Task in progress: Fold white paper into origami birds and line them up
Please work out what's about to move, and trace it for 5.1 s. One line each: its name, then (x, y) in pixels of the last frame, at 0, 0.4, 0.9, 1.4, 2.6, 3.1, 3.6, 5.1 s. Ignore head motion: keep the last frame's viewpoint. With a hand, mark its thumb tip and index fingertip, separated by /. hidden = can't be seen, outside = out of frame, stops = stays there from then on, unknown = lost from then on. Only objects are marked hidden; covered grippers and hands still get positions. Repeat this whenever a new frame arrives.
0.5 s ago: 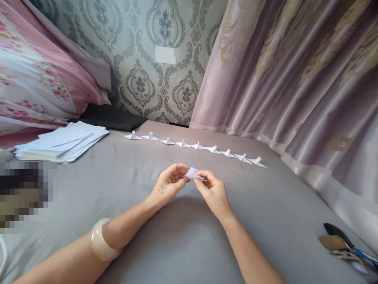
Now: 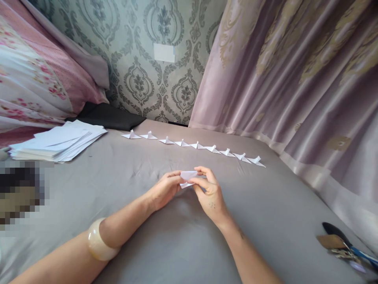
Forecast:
white origami paper: (188, 177) (183, 171) (186, 175) (185, 179) (193, 182) (191, 176) (191, 178) (185, 180)
left hand: (187, 181)/(193, 176) (181, 167)/(183, 165) (184, 169)/(188, 169) (188, 172)/(190, 173) (193, 178)/(194, 180) (186, 170)/(193, 173) (187, 170)/(192, 176) (179, 178)/(173, 164)
right hand: (197, 182)/(187, 183) (197, 185)/(184, 184) (191, 183)/(193, 173) (183, 187)/(184, 181) (200, 177)/(199, 170) (201, 179)/(195, 167) (195, 178)/(193, 178) (198, 182)/(193, 175)

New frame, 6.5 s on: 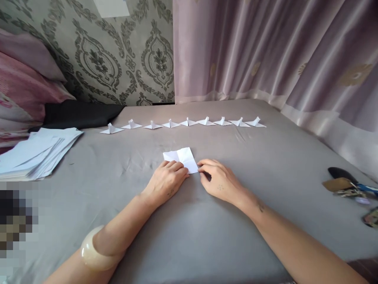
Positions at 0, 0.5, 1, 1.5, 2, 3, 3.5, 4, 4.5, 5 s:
white origami paper: (182, 159) (183, 157) (181, 157) (182, 158) (182, 158) (181, 158) (182, 158) (191, 156) (190, 155) (189, 153)
left hand: (187, 174)/(185, 176) (187, 167)/(186, 171) (186, 166)/(185, 170) (186, 166)/(184, 170) (186, 166)/(184, 170) (178, 164)/(181, 158) (175, 169)/(182, 169) (178, 166)/(182, 165) (176, 167)/(179, 169) (178, 167)/(180, 170)
right hand: (204, 173)/(196, 174) (202, 171)/(196, 173) (199, 167)/(197, 172) (199, 168)/(198, 172) (204, 166)/(200, 166) (196, 177)/(185, 166) (199, 176)/(193, 175) (199, 170)/(194, 171) (199, 170)/(190, 169) (189, 165)/(190, 169)

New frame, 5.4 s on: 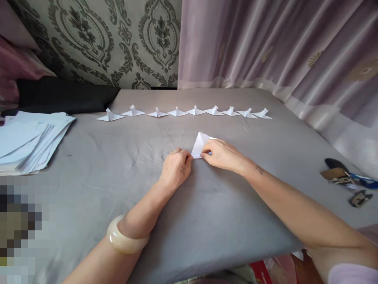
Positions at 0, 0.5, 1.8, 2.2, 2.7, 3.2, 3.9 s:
left hand: (189, 157)/(190, 160) (190, 157)/(189, 160) (192, 161)/(203, 161) (192, 163)/(203, 160) (191, 164)/(203, 159) (190, 165)/(204, 158) (194, 158)/(194, 157)
right hand: (203, 154)/(205, 159) (204, 153)/(206, 159) (205, 155)/(203, 157) (218, 152)/(210, 148) (214, 150)/(209, 147) (215, 163)/(203, 156) (214, 167)/(203, 157)

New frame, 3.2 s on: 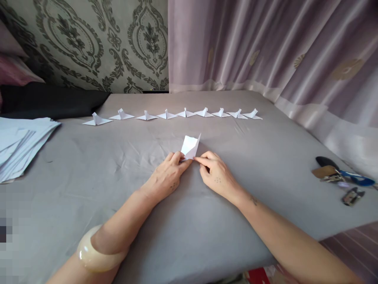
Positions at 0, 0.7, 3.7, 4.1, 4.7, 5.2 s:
white origami paper: (191, 147) (189, 147) (185, 145) (177, 143) (176, 149) (176, 148)
left hand: (177, 168)/(192, 160) (181, 160)/(182, 159) (177, 154)/(182, 147) (176, 156)/(176, 156) (180, 166)/(189, 159) (180, 163)/(186, 156)

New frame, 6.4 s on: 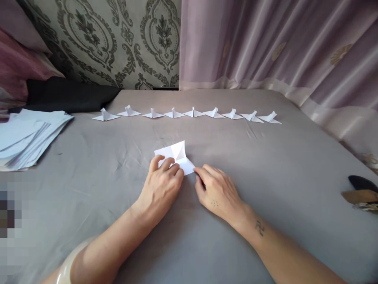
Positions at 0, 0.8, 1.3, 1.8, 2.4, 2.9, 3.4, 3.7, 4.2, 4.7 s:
left hand: (173, 174)/(179, 180) (181, 165)/(181, 172) (182, 163)/(179, 170) (182, 162)/(179, 171) (182, 163)/(179, 170) (182, 164)/(179, 170) (181, 163)/(179, 166) (176, 163)/(178, 163) (175, 163)/(177, 167) (176, 166)/(179, 168)
right hand: (201, 178)/(193, 173) (197, 170)/(194, 173) (197, 170)/(195, 175) (198, 171)/(197, 175) (202, 172)/(194, 169) (191, 181)/(188, 168) (193, 181)/(188, 169) (190, 183)/(186, 168) (188, 184)/(183, 169) (194, 179)/(190, 171)

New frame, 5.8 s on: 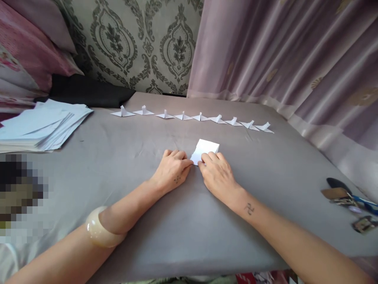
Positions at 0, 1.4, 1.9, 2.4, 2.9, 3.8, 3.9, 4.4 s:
left hand: (190, 164)/(192, 165) (191, 160)/(189, 163) (188, 160)/(191, 161) (192, 170)/(191, 174) (200, 171)/(196, 173) (194, 173)/(187, 176) (191, 173)/(184, 178) (192, 168)/(202, 166)
right hand: (205, 166)/(201, 168) (209, 162)/(207, 164) (205, 163)/(205, 161) (204, 164)/(206, 159) (205, 146)/(204, 149) (206, 176)/(199, 163) (207, 176)/(199, 163) (218, 170)/(209, 168)

